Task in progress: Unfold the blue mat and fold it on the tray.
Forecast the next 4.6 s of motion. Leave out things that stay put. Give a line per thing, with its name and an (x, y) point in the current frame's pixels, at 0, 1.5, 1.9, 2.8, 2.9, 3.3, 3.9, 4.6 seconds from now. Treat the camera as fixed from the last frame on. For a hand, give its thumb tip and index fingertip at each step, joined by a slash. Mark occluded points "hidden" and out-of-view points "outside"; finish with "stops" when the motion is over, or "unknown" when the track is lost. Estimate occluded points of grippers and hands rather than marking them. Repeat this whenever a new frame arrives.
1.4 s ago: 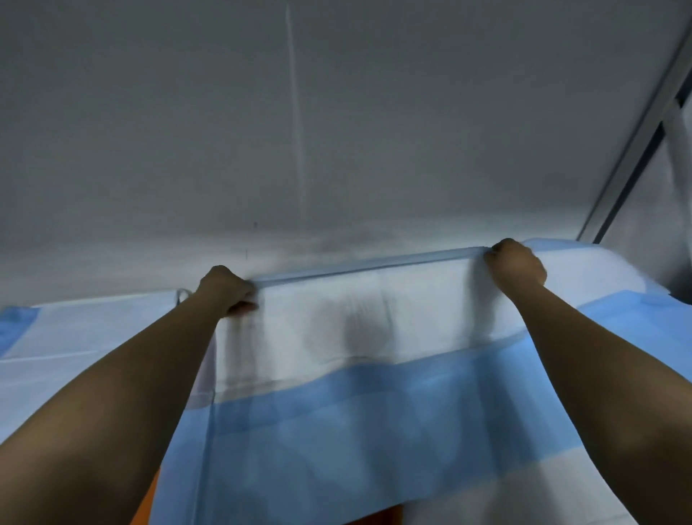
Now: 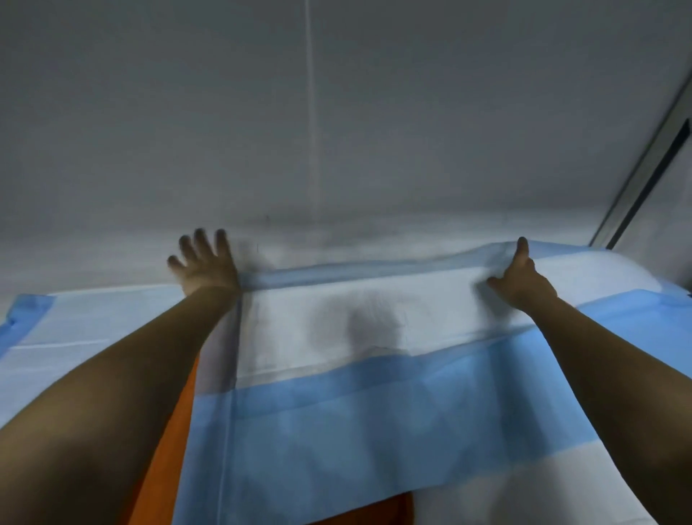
blue and white absorbent mat: (465, 357) (389, 387) (410, 384) (406, 372) (410, 371) (409, 357) (411, 352) (446, 355)
left hand: (226, 271)/(217, 232) (591, 420)/(582, 357) (611, 398)/(608, 376) (589, 383)/(560, 344) (557, 371)/(528, 336) (486, 356)/(471, 321) (425, 344)/(411, 325) (410, 339)/(387, 330)
right hand: (487, 278)/(521, 239) outside outside (618, 349)/(621, 333) (590, 366)/(590, 340) (532, 372)/(526, 332) (506, 377)/(491, 358) (629, 484)/(623, 473)

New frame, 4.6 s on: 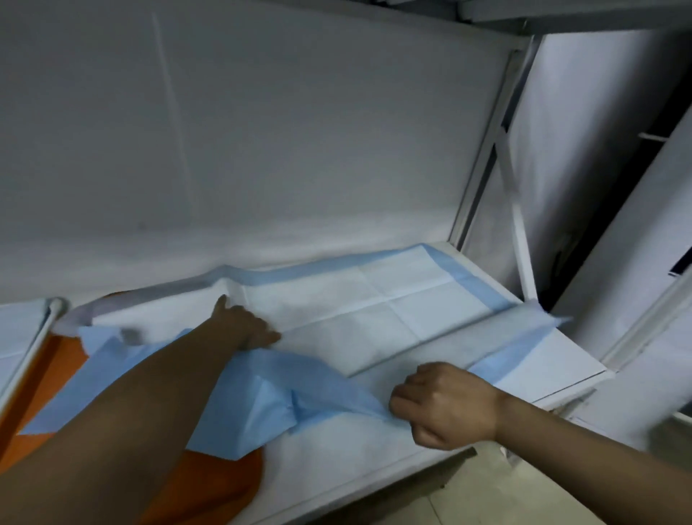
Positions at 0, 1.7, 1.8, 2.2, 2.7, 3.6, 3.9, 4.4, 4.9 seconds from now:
blue and white absorbent mat: (303, 341) (273, 405) (280, 403) (273, 403) (259, 410) (265, 422) (270, 423) (261, 426) (280, 416)
right hand: (416, 415)/(409, 408) outside outside/(263, 518) outside outside outside/(168, 514) outside/(210, 484) (322, 462)/(325, 456) (442, 467)/(467, 503)

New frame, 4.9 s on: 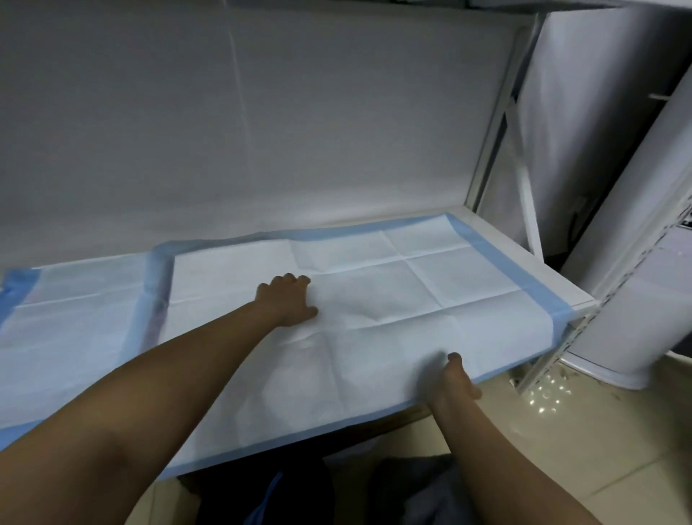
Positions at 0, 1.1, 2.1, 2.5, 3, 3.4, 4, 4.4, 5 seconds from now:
blue and white absorbent mat: (335, 314) (336, 300) (339, 272) (342, 274) (337, 272) (337, 265) (315, 248) (339, 261) (338, 262)
left hand: (318, 306)/(307, 275) (341, 265)/(336, 242) (343, 246)/(335, 231) (344, 242)/(327, 223) (348, 196)/(338, 198) (304, 133)/(299, 147) (169, 141)/(166, 153) (150, 127)/(145, 135) (171, 153)/(158, 176)
right hand: (449, 347)/(468, 377) (427, 284)/(430, 287) (387, 263)/(389, 283) (388, 262)/(394, 280) (414, 255)/(420, 266) (462, 224)/(451, 219) (495, 196)/(495, 202) (523, 149)/(519, 166) (541, 141)/(537, 154)

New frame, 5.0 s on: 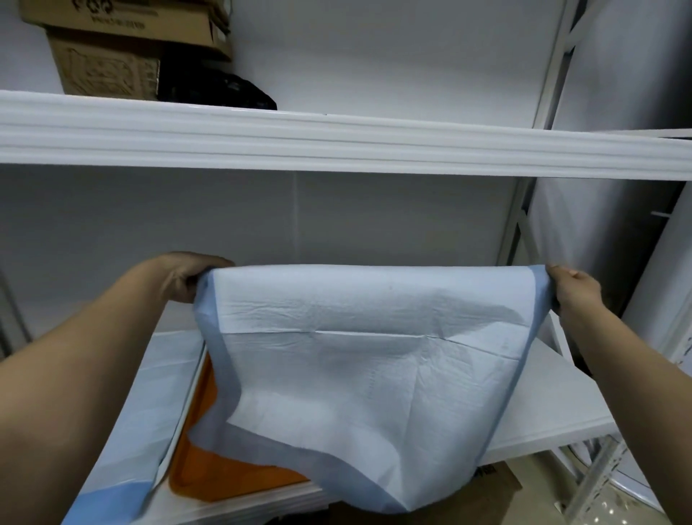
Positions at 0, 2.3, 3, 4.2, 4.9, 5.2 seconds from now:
blue and white absorbent mat: (373, 357) (344, 311) (349, 318) (393, 337) (435, 355) (456, 330)
left hand: (250, 262)/(235, 277) (166, 192)/(161, 174) (188, 180)/(202, 190) (209, 240)/(194, 253) (322, 338)/(317, 350) (336, 320)/(334, 338)
right hand: (548, 263)/(546, 271) (529, 215)/(527, 197) (525, 230)/(534, 221) (393, 224)/(386, 221) (436, 233)/(427, 233) (462, 201)/(448, 206)

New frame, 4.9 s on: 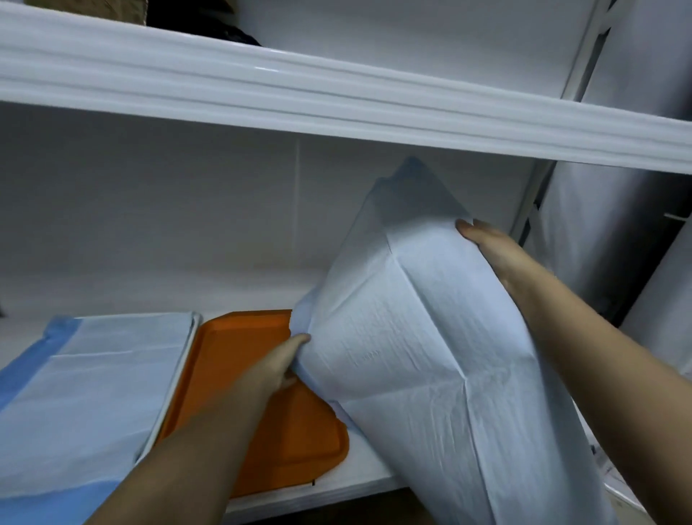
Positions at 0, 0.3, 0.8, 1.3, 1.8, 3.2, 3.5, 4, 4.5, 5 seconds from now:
blue and white absorbent mat: (443, 357) (469, 331) (483, 346) (434, 323) (412, 373) (458, 398) (427, 383) (462, 379) stops
left hand: (320, 331)/(312, 343) (335, 312)/(331, 330) (375, 312)/(380, 316) (341, 246)/(351, 250) (328, 330)/(316, 335) (400, 354)/(393, 358) (371, 356)/(359, 363) (374, 356)/(376, 373) (370, 362)/(371, 367) (350, 336)/(345, 333)
right hand: (455, 223)/(444, 223) (488, 188)/(471, 194) (536, 232)/(523, 231) (536, 233)/(528, 238) (476, 301)/(481, 310) (535, 358)/(526, 342) (458, 324)/(465, 318) (409, 364)/(422, 355) (375, 335)/(379, 336) (422, 298)/(418, 301)

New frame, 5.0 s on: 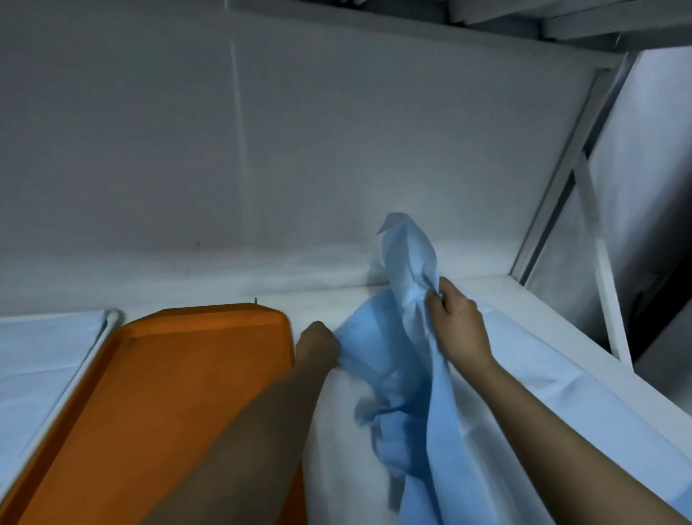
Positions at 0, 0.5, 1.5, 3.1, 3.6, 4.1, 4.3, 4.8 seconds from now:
blue and white absorbent mat: (492, 406) (485, 406) (470, 403) (470, 413) (454, 391) (452, 400) (454, 404) (461, 413)
left hand: (329, 341)/(323, 335) (298, 300)/(286, 274) (307, 321)/(291, 301) (331, 299)/(317, 286) unknown
right hand: (432, 291)/(426, 295) (362, 332)/(356, 312) (338, 363)/(356, 371) (346, 339)/(354, 353) (356, 354)/(364, 342) (363, 385)/(369, 349) (368, 389)/(373, 352) (440, 386)/(459, 361)

